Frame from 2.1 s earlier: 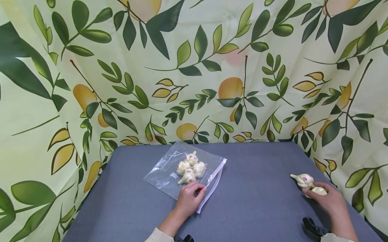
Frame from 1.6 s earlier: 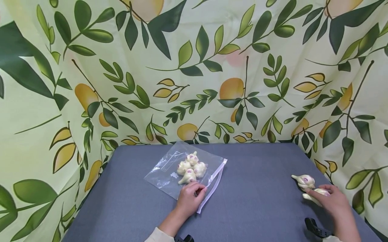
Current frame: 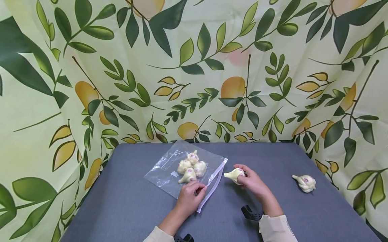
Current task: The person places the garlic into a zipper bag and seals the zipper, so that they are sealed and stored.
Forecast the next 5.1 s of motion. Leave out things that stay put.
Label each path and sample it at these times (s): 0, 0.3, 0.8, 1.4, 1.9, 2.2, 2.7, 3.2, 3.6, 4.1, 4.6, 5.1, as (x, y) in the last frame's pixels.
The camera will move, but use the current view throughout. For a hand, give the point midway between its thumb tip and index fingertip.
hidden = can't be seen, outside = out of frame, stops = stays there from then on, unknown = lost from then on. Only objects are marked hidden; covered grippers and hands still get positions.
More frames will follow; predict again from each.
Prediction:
white garlic bulb: (236, 175) (228, 179) (221, 180) (214, 180) (211, 181) (206, 178) stops
white garlic bulb: (306, 183) (306, 183) (306, 183) (306, 183) (306, 183) (306, 183) (306, 183) (306, 181) (306, 180) (299, 179) (273, 176) (259, 175)
right hand: (239, 175) (229, 179) (221, 182) (218, 181) (217, 183) (213, 185) (232, 176) (301, 167) (315, 176) (304, 177) (275, 175) (260, 174)

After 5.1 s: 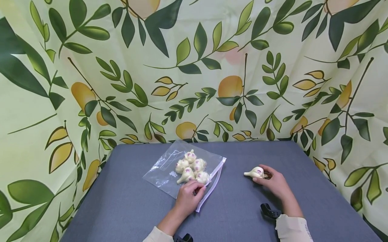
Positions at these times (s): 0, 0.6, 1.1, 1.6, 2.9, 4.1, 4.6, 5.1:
white garlic bulb: (257, 173) (234, 179) (218, 183) (213, 180) (205, 175) stops
right hand: (259, 173) (237, 182) (220, 186) (215, 182) (216, 183) (218, 173) (219, 172) (223, 169)

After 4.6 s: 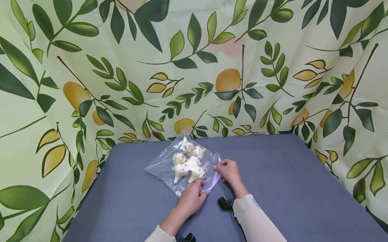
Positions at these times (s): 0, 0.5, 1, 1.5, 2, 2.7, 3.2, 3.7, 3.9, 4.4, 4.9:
clear plastic zipper bag: (184, 166) (186, 165) (186, 164) (185, 169) (184, 180) (185, 181) stops
left hand: (209, 191) (206, 185) (209, 196) (210, 204) (220, 215) (222, 187) (222, 149) (223, 155) stops
right hand: (219, 168) (222, 166) (226, 160) (224, 160) (222, 162) (223, 161) (222, 161) (222, 160) (222, 159) (222, 161) (221, 163)

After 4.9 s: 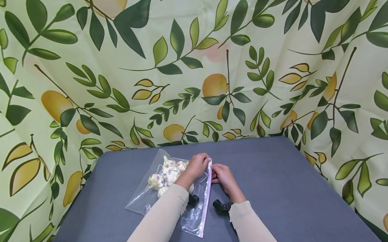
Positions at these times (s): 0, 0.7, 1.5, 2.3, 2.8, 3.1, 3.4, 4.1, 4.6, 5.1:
right hand: (211, 169) (211, 174) (210, 185) (208, 190) (208, 195) (208, 198) (208, 202) (207, 213) (208, 221) unknown

